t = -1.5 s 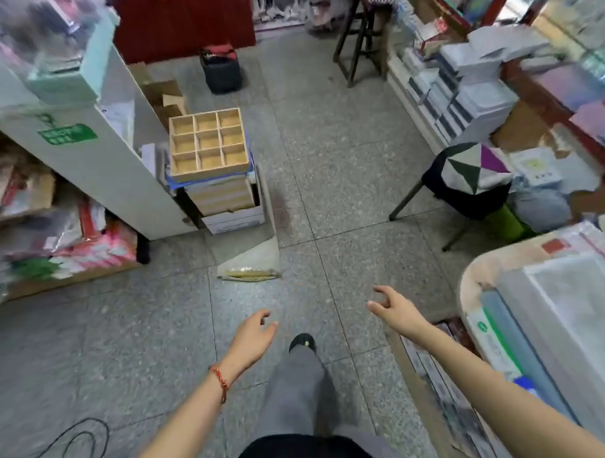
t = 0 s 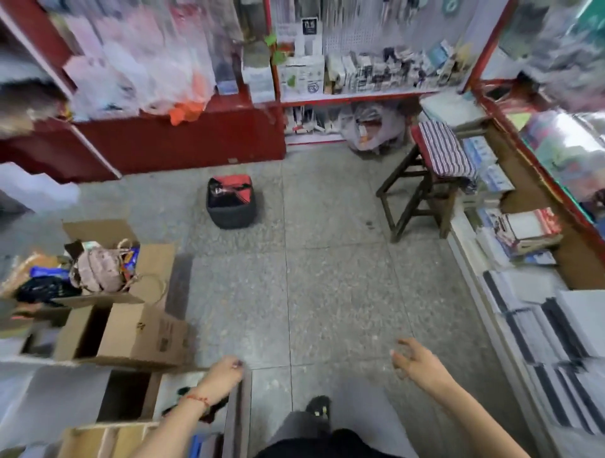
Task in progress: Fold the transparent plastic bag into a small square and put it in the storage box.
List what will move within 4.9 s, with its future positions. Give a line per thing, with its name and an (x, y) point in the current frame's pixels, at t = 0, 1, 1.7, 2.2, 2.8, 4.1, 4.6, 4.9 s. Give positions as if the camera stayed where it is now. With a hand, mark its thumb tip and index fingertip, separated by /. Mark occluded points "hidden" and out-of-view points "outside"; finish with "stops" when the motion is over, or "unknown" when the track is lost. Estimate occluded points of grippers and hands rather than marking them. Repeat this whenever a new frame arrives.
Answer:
transparent plastic bag with white label: (170, 71) (170, 71) (170, 71) (170, 71) (170, 71) (182, 79) (182, 85) (180, 86)
left hand: (253, 365)/(254, 365) (207, 169)/(210, 171) (161, 100)/(163, 97) (123, 93)/(124, 94) (152, 139)/(148, 138) (166, 85)/(158, 79) unknown
right hand: (390, 353)/(394, 343) (270, 115)/(272, 118) (215, 64)/(217, 68) (159, 67)/(160, 69) (153, 138)/(152, 139) (195, 79)/(200, 70) (192, 72)/(195, 70) (191, 73)/(193, 70)

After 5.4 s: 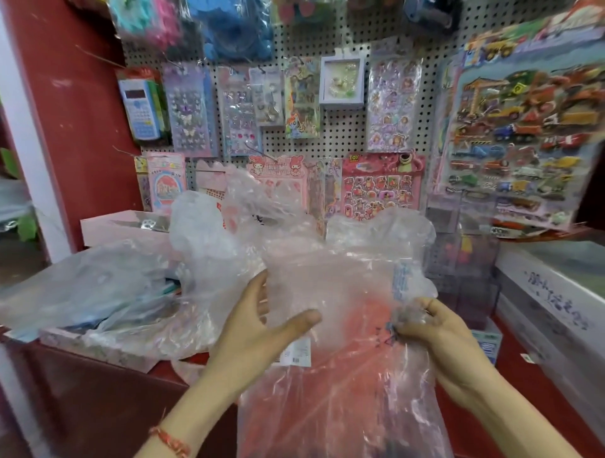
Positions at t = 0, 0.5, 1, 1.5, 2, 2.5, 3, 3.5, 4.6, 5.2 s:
transparent plastic bag with white label: (340, 354) (344, 350) (312, 333) (312, 360) (309, 361) (287, 314) (293, 317) (310, 361) (303, 382) (348, 343)
left hand: (324, 313)/(287, 267) (271, 262)/(278, 277) (215, 278)/(236, 277) (221, 292)/(238, 298) (200, 297)/(221, 303) (182, 327)/(173, 321) (180, 337)/(178, 341) (186, 309)/(202, 330) (258, 280)/(265, 290) (280, 297)/(275, 304)
right hand: (391, 331)/(397, 313) (413, 282)/(418, 289) (300, 250)/(299, 222) (310, 309)/(319, 275) (268, 409)/(262, 366) outside/(280, 421) (333, 450)/(321, 446) outside (318, 320)/(321, 321) (383, 272)/(379, 273)

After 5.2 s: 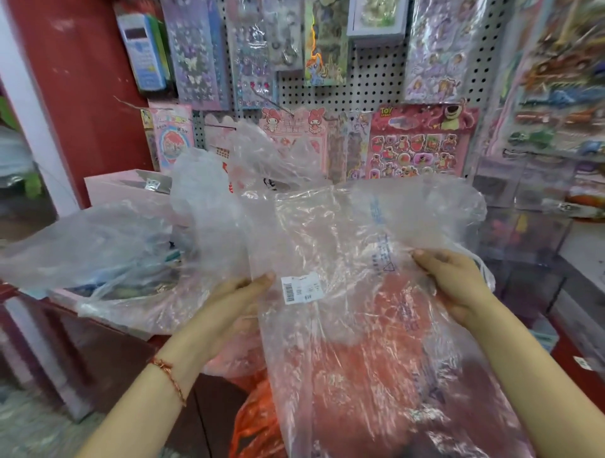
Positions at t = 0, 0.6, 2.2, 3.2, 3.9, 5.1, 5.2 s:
transparent plastic bag with white label: (364, 326) (354, 332) (339, 342) (331, 356) (356, 353) outside (476, 454)
left hand: (283, 276)/(280, 282) (279, 323)/(286, 321) (234, 278)/(231, 280) (235, 301)/(244, 292) (258, 283)/(265, 278) (448, 422)/(421, 396) (453, 415)/(419, 379)
right hand: (412, 252)/(408, 253) (420, 267)/(415, 277) (446, 295)/(430, 305) (417, 282)/(427, 269) (421, 274)/(420, 273) (440, 388)/(438, 363) (468, 407)/(468, 366)

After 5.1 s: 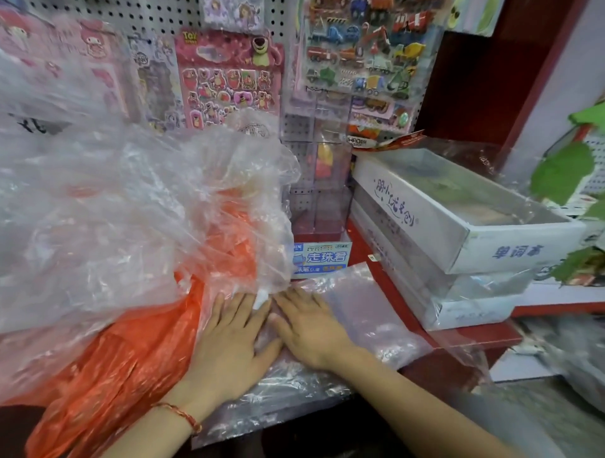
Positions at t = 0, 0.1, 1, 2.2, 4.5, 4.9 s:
transparent plastic bag with white label: (317, 354) (302, 351) (307, 346) (315, 364) (286, 325) (283, 338)
left hand: (279, 335)/(263, 324) (279, 328)/(260, 309) (251, 451)/(248, 441) (224, 415)/(240, 412) (185, 330)/(187, 355) (179, 336)/(174, 353)
right hand: (269, 310)/(273, 291) (289, 317)/(297, 285) (254, 420)/(239, 352) (294, 333)/(296, 295) (373, 315)/(396, 338) (371, 302)/(384, 307)

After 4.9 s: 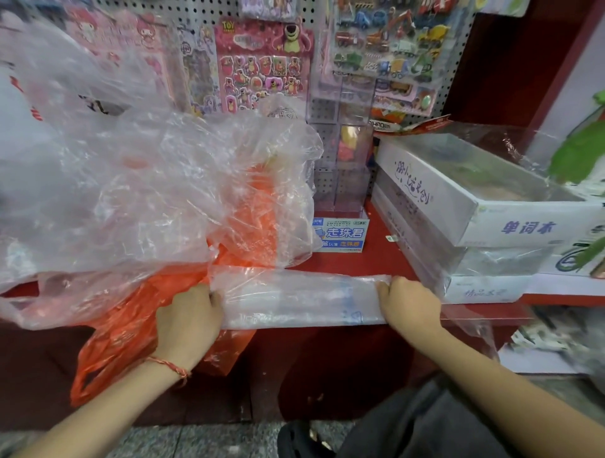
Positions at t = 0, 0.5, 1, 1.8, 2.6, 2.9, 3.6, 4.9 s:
transparent plastic bag with white label: (301, 298) (312, 308) (315, 304) (305, 309) (259, 311) (247, 320) (225, 358) (246, 322)
left hand: (213, 287)/(209, 302) (293, 306)/(279, 298) (284, 304)/(268, 293) (251, 336)/(240, 270) (241, 255)/(258, 264) (225, 263)/(240, 257) (216, 301)/(229, 289) (229, 309)/(242, 300)
right hand: (383, 274)/(396, 281) (383, 273)/(400, 280) (288, 340)/(298, 309) (349, 332)/(376, 276) (268, 296)/(258, 301) (264, 267)/(262, 275) (266, 253)/(245, 262) (259, 315)/(253, 296)

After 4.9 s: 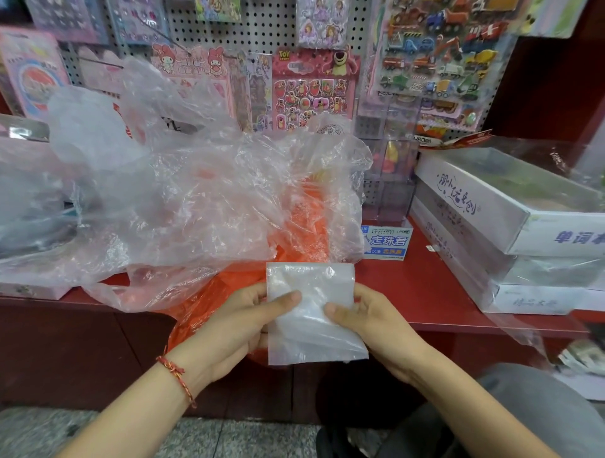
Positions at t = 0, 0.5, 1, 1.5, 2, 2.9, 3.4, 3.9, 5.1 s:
transparent plastic bag with white label: (312, 314) (323, 319) (315, 347) (325, 330) (335, 337) (397, 226) (396, 219) (391, 225) hidden
left hand: (300, 300)/(307, 293) (282, 292)/(311, 299) (305, 340)/(307, 316) (331, 274)/(300, 297) (345, 320)/(348, 323) (389, 232)/(393, 223) (370, 242)/(371, 231) (382, 211)/(381, 212) (283, 178)/(244, 160)
right hand: (323, 307)/(315, 292) (344, 326)/(334, 325) (318, 338)/(312, 309) (312, 324)/(333, 338) (337, 330)/(324, 327) (400, 235)/(399, 220) (407, 219)/(398, 215) (404, 216)/(391, 216) (318, 223)/(300, 226)

